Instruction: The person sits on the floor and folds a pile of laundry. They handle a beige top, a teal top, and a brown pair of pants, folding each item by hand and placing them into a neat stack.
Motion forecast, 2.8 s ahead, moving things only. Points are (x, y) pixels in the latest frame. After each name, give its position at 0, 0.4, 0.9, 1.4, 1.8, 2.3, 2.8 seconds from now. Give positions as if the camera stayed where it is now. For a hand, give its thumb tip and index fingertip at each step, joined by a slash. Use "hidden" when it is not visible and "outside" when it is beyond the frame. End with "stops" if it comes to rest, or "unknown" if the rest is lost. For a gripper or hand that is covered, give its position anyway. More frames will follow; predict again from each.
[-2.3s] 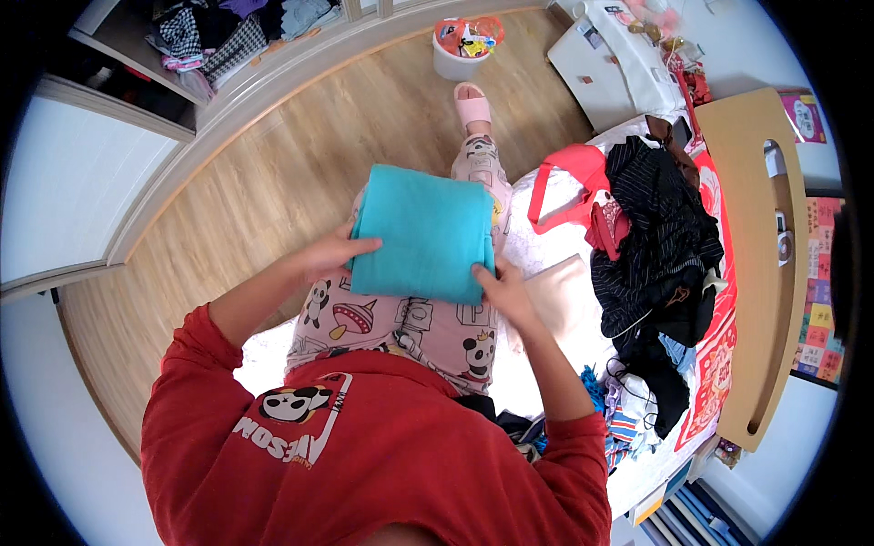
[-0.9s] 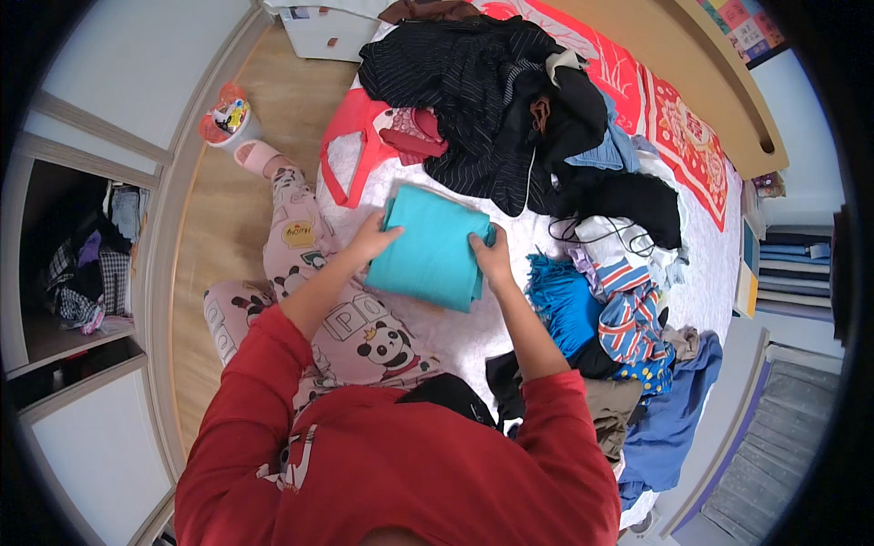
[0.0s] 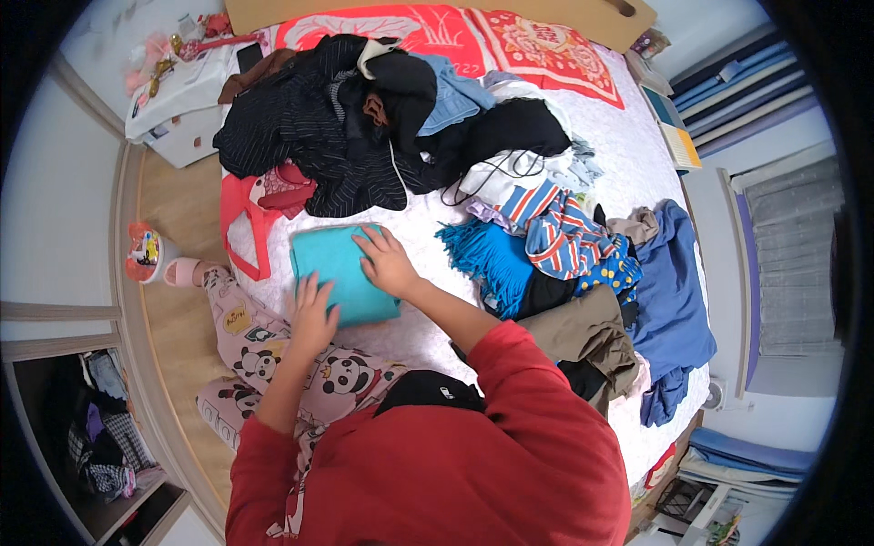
brown pants: (584, 339) (584, 339) (590, 344) (571, 338) (356, 396) (147, 384) (174, 438)
left hand: (337, 309)/(329, 283) (321, 360)/(319, 355) (339, 364)/(344, 351) (339, 362)/(343, 349) (293, 318)/(332, 304) (145, 365)/(137, 343) (211, 409)/(190, 381)
right hand: (366, 262)/(357, 238) (441, 311)/(435, 305) (557, 285)/(577, 272) (598, 320)/(594, 310) (439, 464)/(395, 452) (300, 379)/(259, 379) (180, 384)/(163, 365)

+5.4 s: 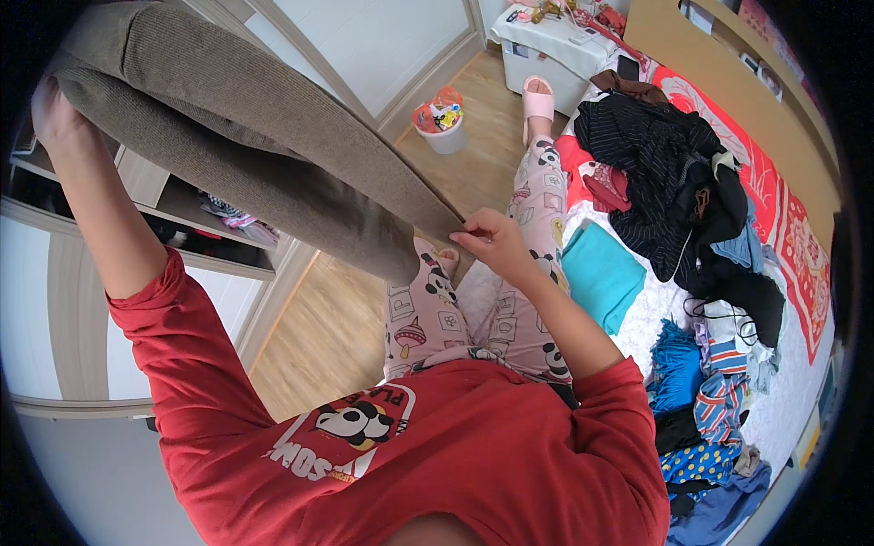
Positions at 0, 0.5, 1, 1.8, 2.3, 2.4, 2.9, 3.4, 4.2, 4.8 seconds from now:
brown pants: (232, 130) (263, 123) (304, 95) (444, 297) (444, 293) (445, 296) (429, 290) (387, 290) (410, 301) (420, 299)
right hand: (457, 237)/(466, 231) (604, 117)/(603, 106) outside (614, 224)/(610, 221) (618, 204)/(620, 196) (617, 204)/(618, 196) (589, 164)/(589, 156) (355, 145)/(353, 136) (422, 262)/(434, 253) (430, 324)/(415, 308)

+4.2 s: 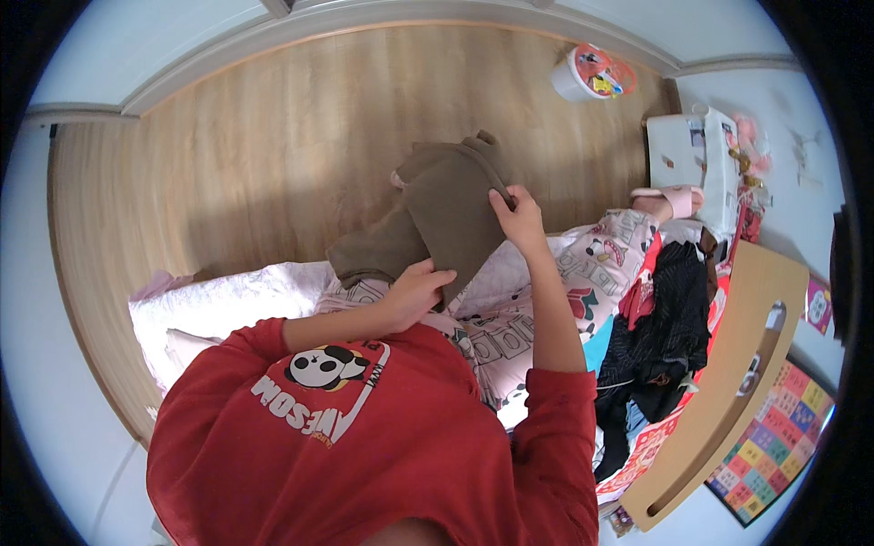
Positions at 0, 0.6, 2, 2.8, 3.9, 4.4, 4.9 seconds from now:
brown pants: (444, 218) (446, 215) (425, 215) (437, 216) (435, 221) (443, 212) (457, 216)
left hand: (450, 266)/(460, 262) (417, 165)/(422, 171) (354, 132)/(365, 124) (382, 133)/(394, 132) (376, 79)/(388, 79) (424, 97)/(429, 87) (475, 201)/(488, 177)
right hand: (492, 195)/(505, 195) (450, 272)/(455, 246) (450, 310)/(459, 291) (497, 205)/(504, 213) (418, 194)/(428, 167) (467, 73)/(457, 84) (544, 125)/(539, 117)

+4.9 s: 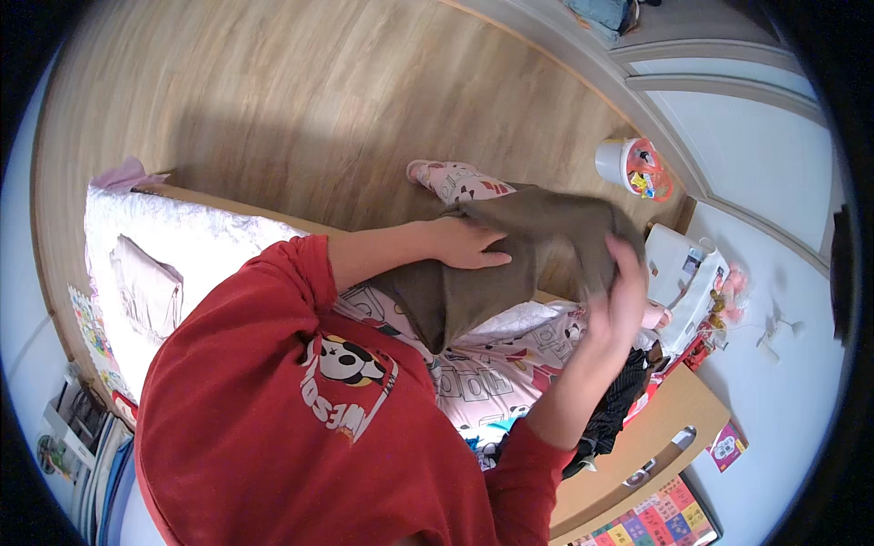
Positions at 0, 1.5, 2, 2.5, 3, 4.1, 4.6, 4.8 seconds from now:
brown pants: (485, 266) (494, 286) (494, 263) (510, 272) (493, 286) (485, 295) (481, 290) (478, 274)
left hand: (504, 256)/(525, 238) (509, 254)/(526, 229) (520, 298)/(535, 306) (523, 275)/(528, 277) (512, 273)/(508, 258) (473, 280)/(475, 259) (395, 209)/(393, 198) (368, 217)/(362, 224)
right hand: (614, 243)/(609, 227) (533, 337)/(525, 329) (512, 321)/(501, 318) (528, 287)/(517, 273) (535, 281)/(537, 269) (525, 278)/(537, 267) (506, 309)/(520, 295) (412, 324)/(426, 308)

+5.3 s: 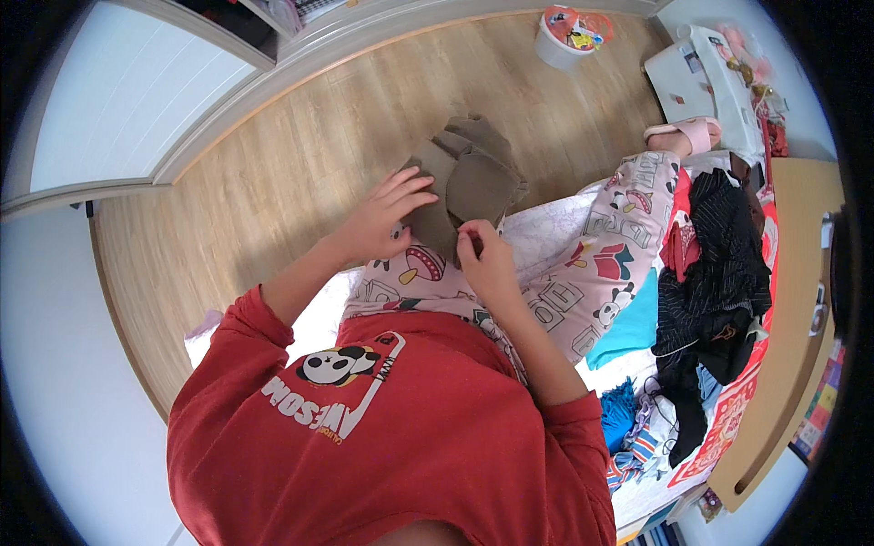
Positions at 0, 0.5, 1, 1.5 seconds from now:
brown pants: (457, 191) (461, 186) (588, 67) (771, 149)
left hand: (405, 226)/(436, 197) (405, 184)/(427, 166) (513, 2)/(530, 4) unknown
right hand: (466, 240)/(467, 225) (493, 217)/(485, 188) (650, 106)/(634, 99) unknown

